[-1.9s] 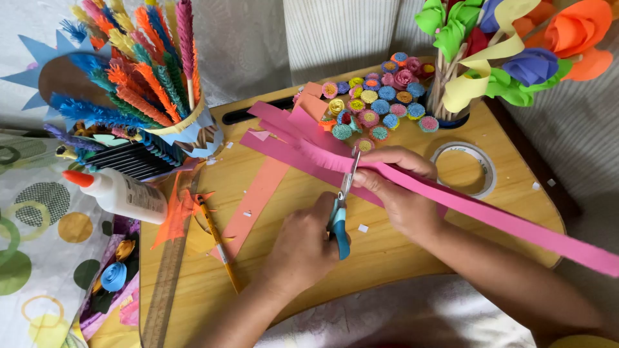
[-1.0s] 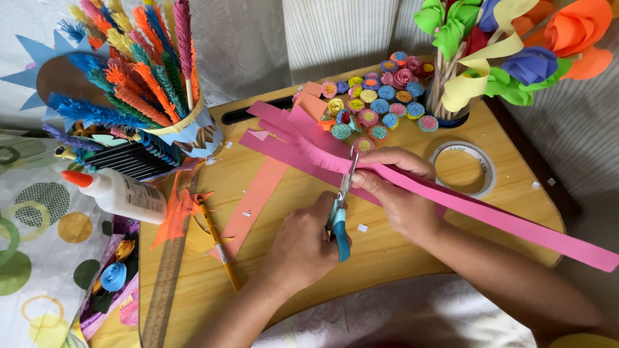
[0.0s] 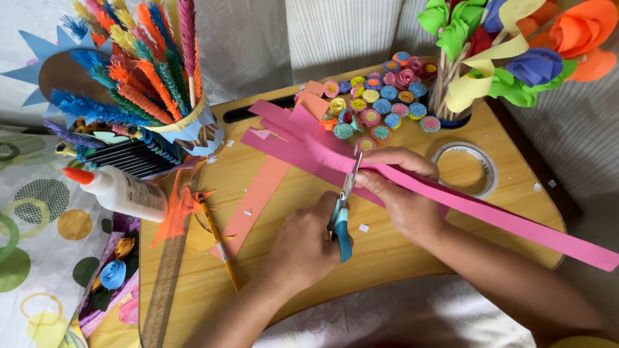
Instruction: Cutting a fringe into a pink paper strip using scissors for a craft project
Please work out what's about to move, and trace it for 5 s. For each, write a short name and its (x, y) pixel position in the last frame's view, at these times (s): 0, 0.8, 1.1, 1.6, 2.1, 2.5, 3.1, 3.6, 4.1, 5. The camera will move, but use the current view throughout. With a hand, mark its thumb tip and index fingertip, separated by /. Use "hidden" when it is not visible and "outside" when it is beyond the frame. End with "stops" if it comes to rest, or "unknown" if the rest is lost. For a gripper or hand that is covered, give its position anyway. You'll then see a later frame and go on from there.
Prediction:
blue-handled scissors: (343, 200) (342, 202) (341, 198) (340, 197) (341, 198) (341, 197) (342, 197) (329, 208) (326, 213) (322, 228)
long pink fringed paper strip: (450, 199) (449, 200) (448, 200) (448, 201) (452, 201) (452, 197) (453, 192) (465, 178) (462, 169) (449, 187)
left hand: (337, 237)/(345, 212) (342, 241)/(343, 213) (330, 235)/(331, 215) (328, 235)/(331, 214) (332, 236)/(333, 214) (330, 233)/(333, 217) (335, 235)/(336, 218) (308, 244)/(315, 206) (305, 237)/(307, 205) (307, 204)/(306, 182)
right hand: (358, 174)/(362, 161) (356, 177)/(362, 164) (356, 174)/(364, 159) (357, 173)/(363, 159) (358, 173)/(366, 158) (357, 173)/(364, 157) (359, 171)/(365, 157) (377, 152)/(380, 137) (368, 157)/(364, 146) (357, 186)/(354, 172)

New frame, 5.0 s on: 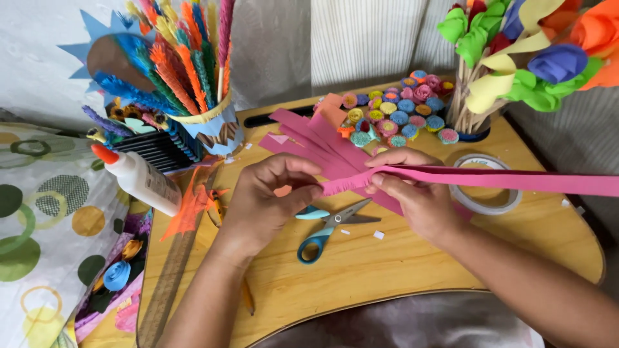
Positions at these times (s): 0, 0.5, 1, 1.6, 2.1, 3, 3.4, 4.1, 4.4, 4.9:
blue-handled scissors: (336, 220) (336, 220) (336, 220) (336, 220) (336, 220) (335, 219) (337, 219) (369, 196) (373, 198) (364, 192)
long pink fringed paper strip: (469, 178) (458, 179) (451, 179) (457, 181) (468, 195) (496, 170) (499, 169) (508, 168) (503, 171) (483, 180)
left hand: (320, 193)/(320, 170) (307, 188)/(307, 166) (304, 183)/(307, 166) (305, 187)/(307, 164) (347, 202)/(342, 181) (311, 248)/(309, 229) (313, 242)/(303, 240) (378, 238)/(361, 219) (385, 239)/(363, 224) (373, 234)/(361, 209)
right hand: (371, 179)/(368, 166) (389, 177)/(380, 161) (391, 178)/(381, 164) (389, 182)/(378, 169) (374, 196)/(364, 187) (393, 148)/(390, 133) (398, 147)/(394, 134) (415, 133)/(418, 120) (410, 140)/(414, 129) (392, 161)/(395, 148)

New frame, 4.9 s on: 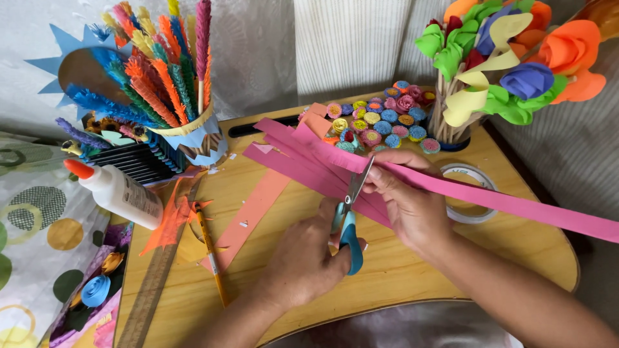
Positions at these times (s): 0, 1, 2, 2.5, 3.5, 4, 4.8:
long pink fringed paper strip: (462, 192) (454, 189) (444, 185) (443, 185) (442, 184) (445, 185) (447, 187)
left hand: (356, 247)/(344, 221) (359, 244)/(344, 226) (359, 240)/(339, 224) (357, 243)/(338, 228) (356, 245)/(339, 224) (343, 244)/(336, 226) (337, 245)/(334, 225)
right hand: (374, 173)/(377, 160) (363, 183)/(370, 167) stops

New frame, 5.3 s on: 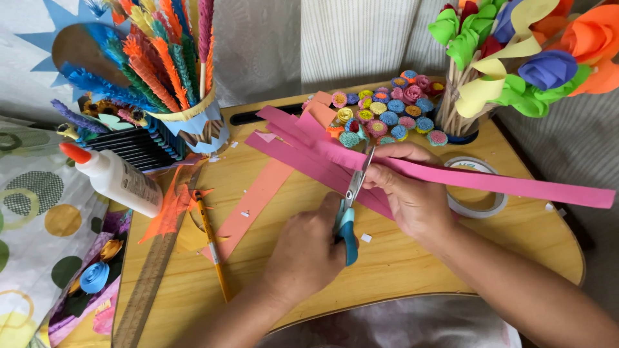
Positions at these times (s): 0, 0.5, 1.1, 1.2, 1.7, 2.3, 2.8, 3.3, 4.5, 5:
long pink fringed paper strip: (457, 179) (458, 180) (458, 180) (460, 181) (460, 184) (463, 188) (445, 168) (432, 164) (448, 171) (450, 173)
left hand: (353, 237)/(338, 217) (362, 239)/(344, 220) (361, 240)/(343, 222) (345, 240)/(341, 220) (353, 238)/(345, 216) (351, 238)/(342, 215) (356, 242)/(353, 214) (354, 242)/(349, 216) (359, 239)/(340, 221) (349, 240)/(341, 223)

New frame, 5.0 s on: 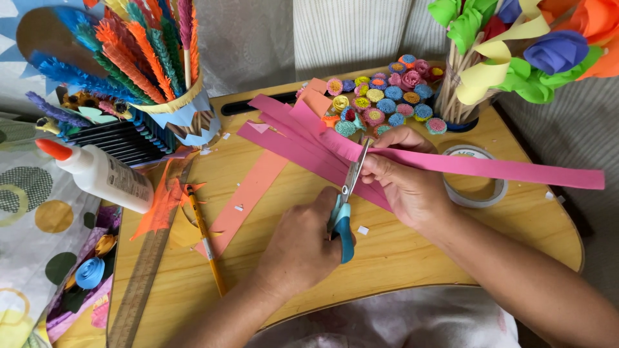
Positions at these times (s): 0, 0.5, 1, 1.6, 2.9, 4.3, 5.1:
long pink fringed paper strip: (450, 164) (448, 164) (453, 165) (451, 165) (458, 175) (456, 175) (438, 163)

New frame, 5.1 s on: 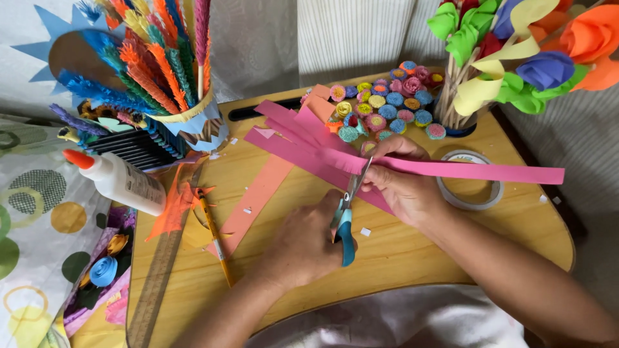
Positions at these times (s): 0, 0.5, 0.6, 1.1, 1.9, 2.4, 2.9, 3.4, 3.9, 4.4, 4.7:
right hand: (369, 174)/(376, 159) (360, 168)/(369, 156) stops

